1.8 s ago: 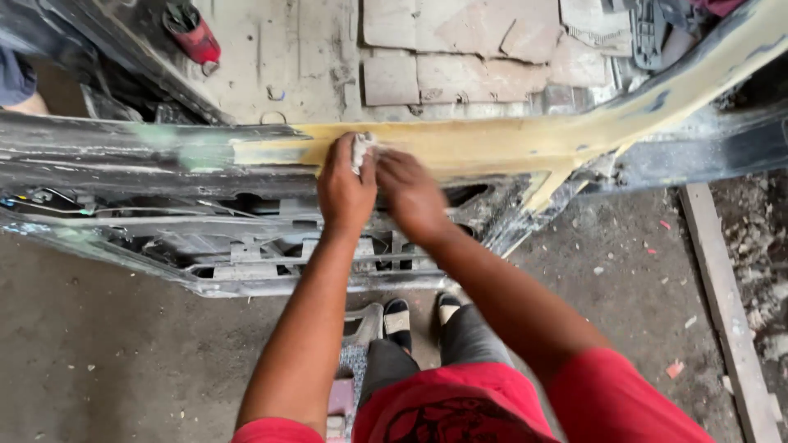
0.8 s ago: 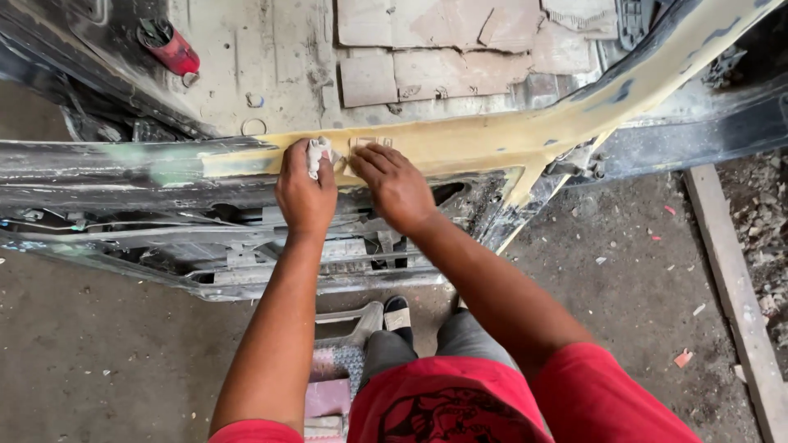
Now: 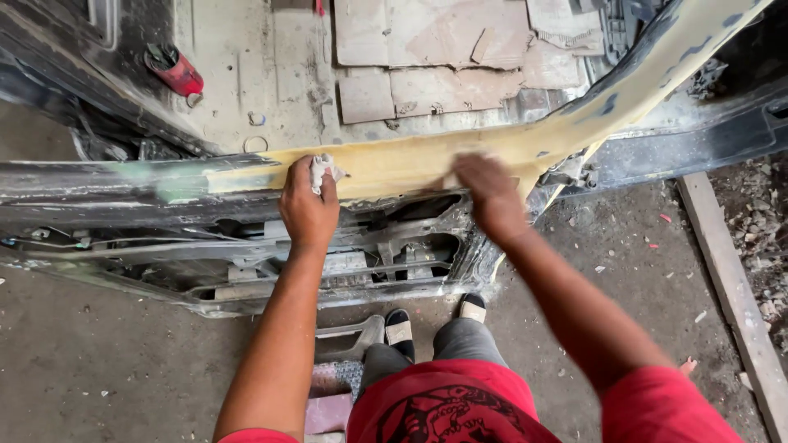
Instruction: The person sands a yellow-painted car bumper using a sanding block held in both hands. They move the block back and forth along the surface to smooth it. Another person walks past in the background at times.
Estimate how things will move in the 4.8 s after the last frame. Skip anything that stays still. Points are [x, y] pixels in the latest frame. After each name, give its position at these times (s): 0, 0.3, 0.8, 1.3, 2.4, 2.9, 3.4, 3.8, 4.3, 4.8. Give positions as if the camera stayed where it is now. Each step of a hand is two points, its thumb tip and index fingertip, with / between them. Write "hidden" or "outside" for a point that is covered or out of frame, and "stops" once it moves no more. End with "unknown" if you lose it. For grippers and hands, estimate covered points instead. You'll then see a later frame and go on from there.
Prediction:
small folded sandpaper piece: [468, 166] [404, 191] [390, 178] [383, 174] [474, 166] [478, 164] [481, 161] [443, 176] [451, 169] [416, 166]
right hand: [462, 171]/[451, 169] [420, 199]/[398, 185] [410, 195]/[386, 183] [399, 193]/[377, 178] [464, 178]/[444, 168] [483, 181]/[465, 166] [469, 179]/[455, 168] [458, 178]/[433, 174] [458, 174]/[443, 169] [432, 180]/[412, 169]

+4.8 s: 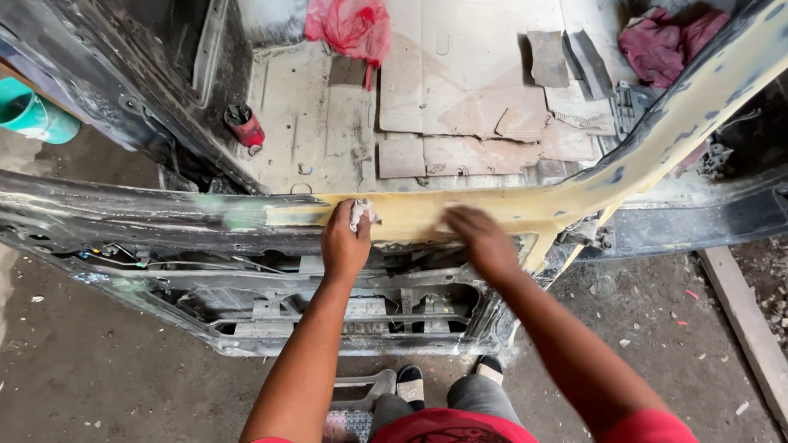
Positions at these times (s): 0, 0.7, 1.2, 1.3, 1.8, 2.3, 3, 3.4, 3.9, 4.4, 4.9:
crumpled white rag: [362, 213] [364, 216] [365, 217] [363, 214] [361, 213] [336, 197] [443, 201] [537, 202] [365, 215] [324, 212] [327, 213]
small folded sandpaper piece: [451, 215] [454, 222] [429, 223] [401, 217] [387, 219] [369, 241] [576, 258] [577, 255] [520, 221] [373, 220] [360, 219]
left hand: [367, 213]/[358, 202] [366, 213]/[358, 202] [367, 216]/[358, 204] [367, 216]/[359, 206] [365, 213]/[355, 202] [343, 196]/[327, 181] [436, 217]/[448, 196] [521, 231]/[528, 217] [355, 240]/[361, 215] [325, 239]/[327, 220] [330, 239]/[327, 219]
right hand: [465, 228]/[446, 217] [462, 231]/[450, 222] [437, 236]/[424, 229] [411, 237]/[393, 228] [395, 245]/[380, 228] [386, 260]/[366, 242] [591, 277]/[573, 261] [596, 268]/[580, 254] [530, 237]/[517, 223] [382, 244]/[362, 232] [377, 248]/[352, 233]

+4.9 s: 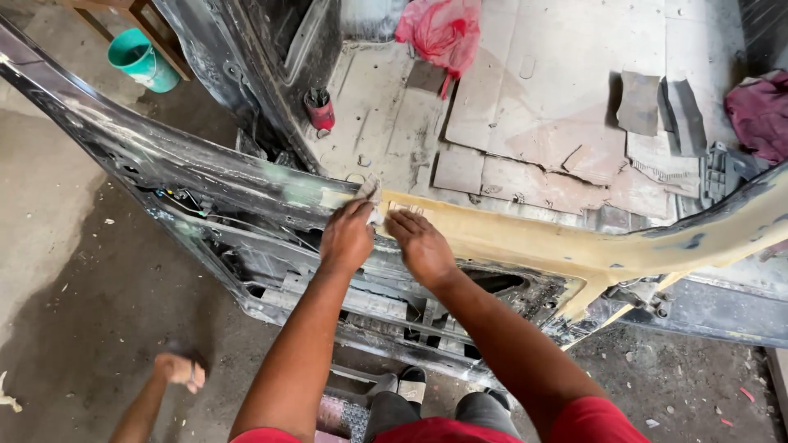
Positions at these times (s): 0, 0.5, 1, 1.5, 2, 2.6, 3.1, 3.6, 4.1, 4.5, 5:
crumpled white rag: [371, 199] [364, 202] [364, 198] [361, 199] [402, 204] [399, 202] [397, 202] [397, 202] [397, 203] [394, 202] [391, 201]
small folded sandpaper piece: [401, 212] [392, 212] [411, 211] [424, 215] [446, 232] [521, 241] [508, 240] [477, 241] [448, 231] [489, 243] [523, 251]
left hand: [368, 224]/[370, 204] [362, 227]/[363, 206] [363, 223]/[365, 202] [361, 224]/[362, 203] [403, 231]/[403, 210] [402, 231]/[400, 208] [401, 229]/[399, 206] stops
right hand: [411, 243]/[390, 223] [396, 238]/[378, 220] [419, 244]/[402, 225] [426, 234]/[407, 219] [453, 251]/[439, 233] [521, 258]/[510, 241] [514, 256]/[502, 241] [487, 254]/[475, 241] [450, 249]/[438, 232] [496, 255]/[485, 244] [536, 258]/[523, 247]

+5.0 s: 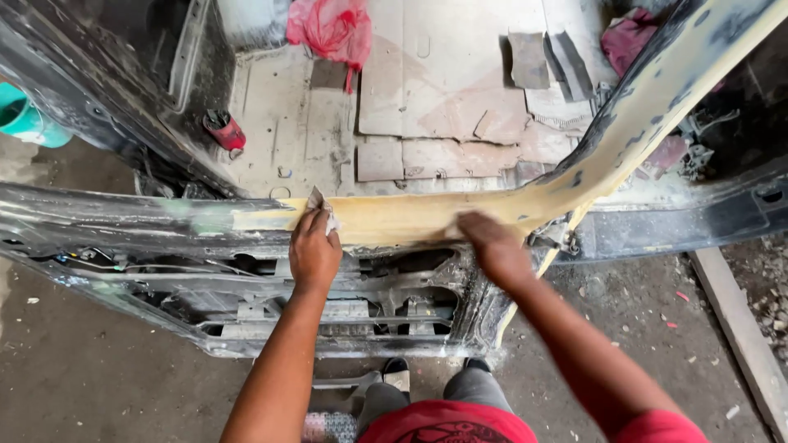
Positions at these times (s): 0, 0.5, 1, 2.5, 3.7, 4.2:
small folded sandpaper piece: [458, 225] [469, 218] [461, 224] [459, 225] [511, 203] [510, 208]
left hand: [332, 231]/[326, 210] [332, 232]/[326, 210] [336, 233]/[329, 211] [335, 234]/[328, 212] [314, 219]/[311, 197] [302, 236]/[307, 208]
right hand: [471, 228]/[458, 221] [481, 231]/[464, 220] [469, 237]/[455, 224] [456, 236]/[442, 226] [510, 213]/[503, 195] [510, 213]/[504, 197]

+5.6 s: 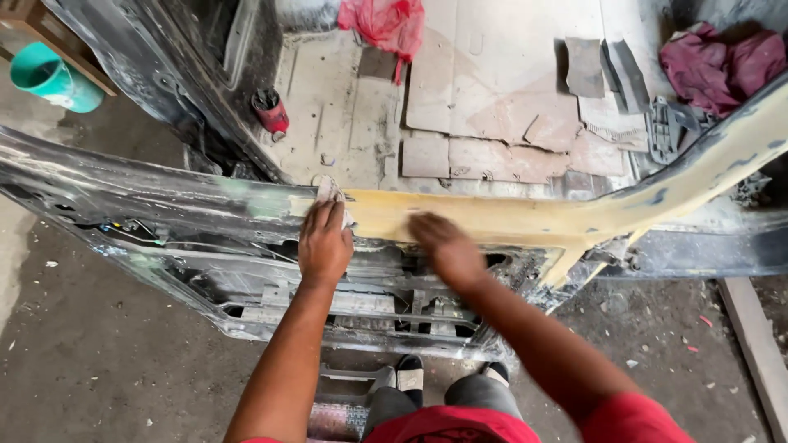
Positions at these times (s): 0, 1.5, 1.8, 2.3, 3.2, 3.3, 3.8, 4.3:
small folded sandpaper piece: [417, 221] [403, 218] [361, 211] [365, 216] [366, 209] [408, 221] [427, 231] [437, 232]
right hand: [425, 240]/[410, 223] [414, 232]/[395, 221] [384, 232]/[363, 216] [382, 234]/[365, 219] [384, 233]/[368, 217] [415, 234]/[404, 222] [439, 242]/[426, 227] [437, 242]/[427, 226]

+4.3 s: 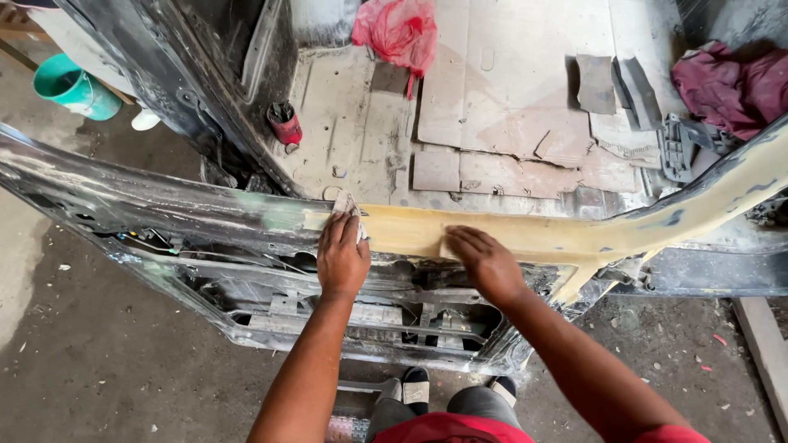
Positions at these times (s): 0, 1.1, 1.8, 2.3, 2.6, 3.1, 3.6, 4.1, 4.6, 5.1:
small folded sandpaper piece: [449, 242] [383, 230] [409, 235] [375, 230] [378, 229] [423, 236] [415, 241] [394, 243] [383, 239] [379, 240]
right hand: [449, 252]/[439, 237] [403, 244]/[382, 231] [423, 244]/[401, 230] [393, 242]/[375, 227] [395, 242]/[374, 228] [433, 245]/[418, 233] [421, 252]/[409, 242] [407, 254]/[391, 241] [407, 254]/[387, 239] [400, 259]/[381, 241]

